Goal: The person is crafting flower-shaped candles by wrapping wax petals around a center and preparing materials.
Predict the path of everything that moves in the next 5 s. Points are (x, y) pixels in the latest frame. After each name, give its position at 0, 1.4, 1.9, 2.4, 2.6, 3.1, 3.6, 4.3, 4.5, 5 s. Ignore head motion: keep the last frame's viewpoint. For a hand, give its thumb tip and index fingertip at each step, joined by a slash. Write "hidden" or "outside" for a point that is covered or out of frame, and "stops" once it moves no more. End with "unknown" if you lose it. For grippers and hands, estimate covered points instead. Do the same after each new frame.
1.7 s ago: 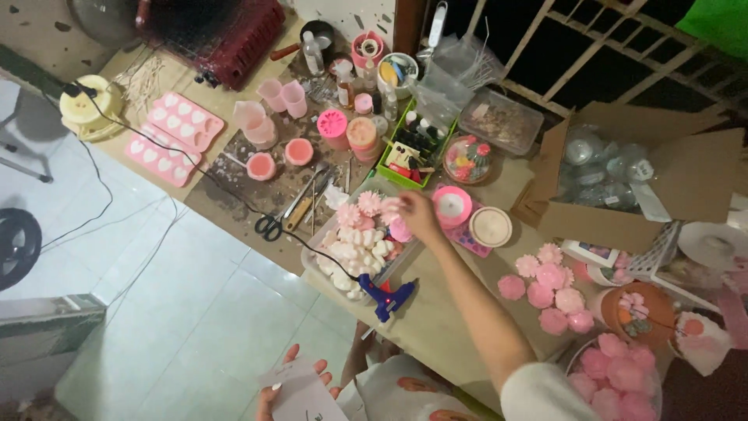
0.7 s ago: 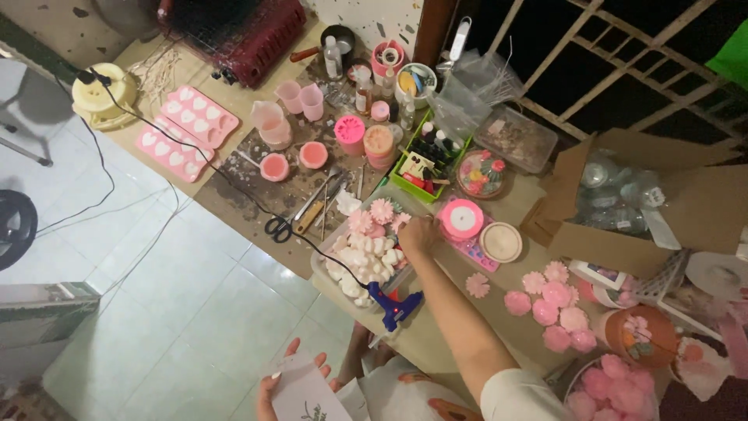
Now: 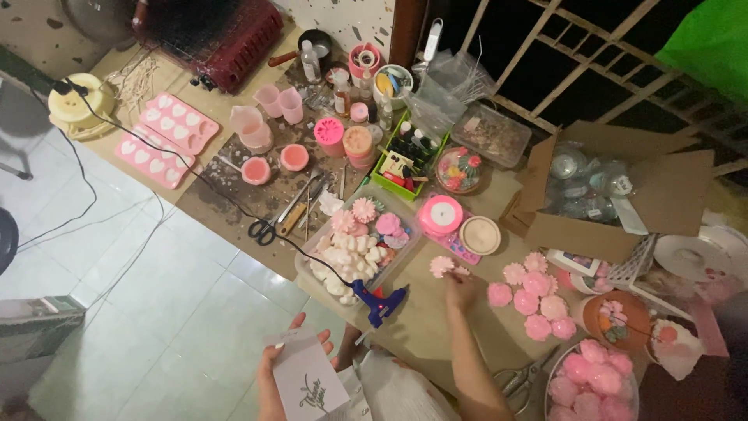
white thank-you card: (306, 377) (287, 382) (322, 360) (332, 360) (325, 361) (281, 382) (295, 367) (359, 349) (348, 357) (326, 357)
pale pink wax daisy: (363, 209) (375, 205) (489, 319) stops
pale pink wax daisy: (342, 220) (342, 220) (342, 220) (342, 220) (342, 220) (340, 219) (425, 251) (489, 350) (503, 361) (503, 361)
left hand: (277, 347)/(302, 315) (252, 362)/(278, 327) (300, 323)/(325, 297) (311, 321)/(336, 296) (304, 325)/(330, 297) (245, 357)/(272, 320) (265, 335)/(293, 303) (332, 299)/(368, 287) (316, 313)/(356, 294) (278, 323)/(320, 291)
right hand: (447, 271)/(452, 273) (374, 220)/(376, 188) (476, 323)/(498, 309) (484, 342)/(509, 330) (488, 334)/(513, 318) (333, 230)/(347, 212) (429, 259)/(434, 252) (499, 348)/(503, 343) (431, 298)/(431, 289) (354, 250)/(356, 237)

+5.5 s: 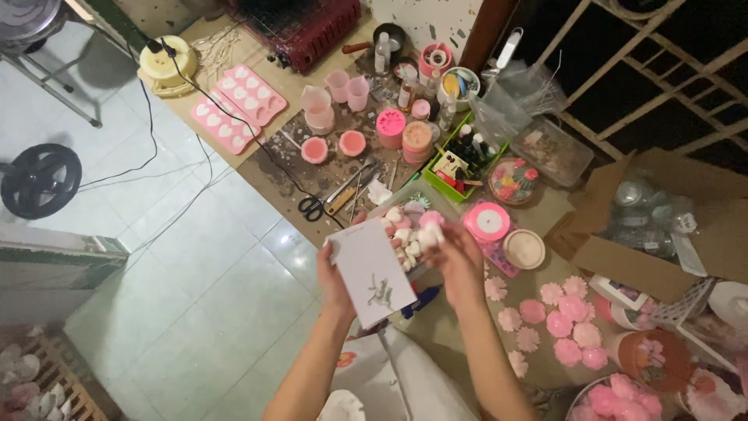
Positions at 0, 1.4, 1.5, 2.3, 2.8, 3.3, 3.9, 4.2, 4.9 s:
white thank-you card: (372, 271) (288, 305) (299, 304) (353, 307) (368, 310) (361, 320) (359, 320) (349, 326) (360, 323)
pale pink wax daisy: (552, 292) (552, 292) (552, 292) (552, 292) (552, 292) (557, 298) (511, 318) (509, 310) (509, 310)
pale pink wax daisy: (575, 287) (575, 287) (575, 287) (575, 287) (575, 287) (575, 287) (575, 287) (579, 289) (553, 294)
pink wax peony: (573, 308) (573, 308) (573, 308) (580, 312) (585, 349) (575, 345) stops
white wax figure: (430, 236) (395, 249) hidden hidden hidden hidden hidden hidden hidden
left hand: (329, 239)/(367, 211) (254, 273)/(289, 257) (271, 269)/(305, 257) (338, 265)/(359, 263) (354, 267)/(376, 265) (345, 275)/(368, 272) (342, 274)/(365, 271) (331, 283)/(353, 280) (342, 281)/(365, 278)
right hand: (442, 240)/(441, 225) (386, 254)/(398, 249) (383, 251)/(396, 237) (559, 318)/(588, 309) (568, 347)/(600, 349) (536, 295)/(567, 308) (505, 314)/(519, 307) (560, 285)/(594, 292) (541, 296)/(572, 296)

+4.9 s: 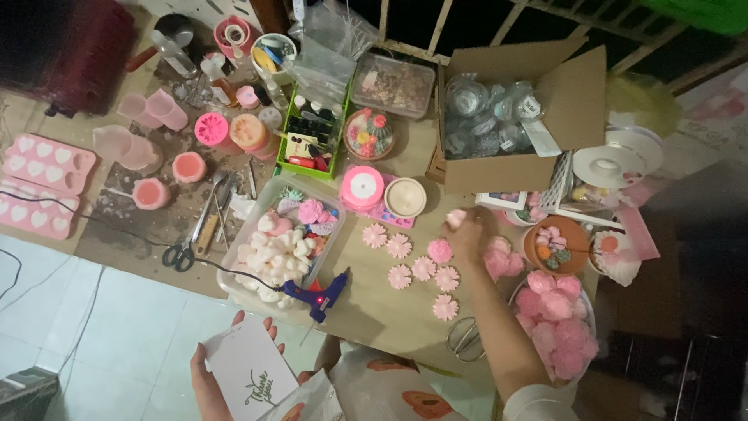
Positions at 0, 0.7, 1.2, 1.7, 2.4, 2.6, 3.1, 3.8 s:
white thank-you card: (249, 367) (250, 378) (253, 380) (247, 379) (210, 365) (208, 361) (205, 322) (153, 282)
blue hot glue gun: (318, 297) (318, 297) (318, 297) (318, 297) (318, 297) (318, 297) (318, 297) (307, 233)
pale pink wax daisy: (399, 246) (399, 246) (399, 239) (396, 231) stops
pale pink wax daisy: (400, 276) (400, 276) (396, 264) (394, 253) stops
pale pink wax daisy: (444, 306) (444, 306) (444, 306) (438, 298) (446, 284) stops
pale pink wax daisy: (456, 218) (437, 211) stops
pale pink wax daisy: hidden (412, 250) (417, 238) (413, 230) stops
left hand: (200, 342)/(243, 313) (196, 353)/(242, 321) (201, 354)/(247, 321) (190, 359)/(240, 319) (144, 364)/(197, 313) (142, 354)/(195, 309) (144, 304)/(204, 273) (93, 257)/(158, 235)
right hand: (447, 224)/(474, 211) (405, 265)/(418, 240) (395, 276)/(395, 251) (424, 299)/(452, 279) (406, 290)/(404, 272) (386, 303)/(384, 299) (383, 330)/(377, 333) (327, 241)/(327, 238)

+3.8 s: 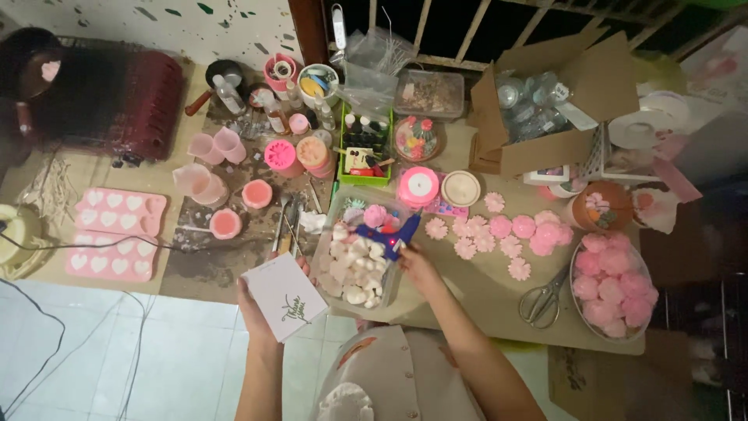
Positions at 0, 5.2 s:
white thank-you card: (284, 296) (498, 224)
blue hot glue gun: (392, 239) (501, 253)
left hand: (238, 278)/(277, 255) (482, 168)/(524, 174)

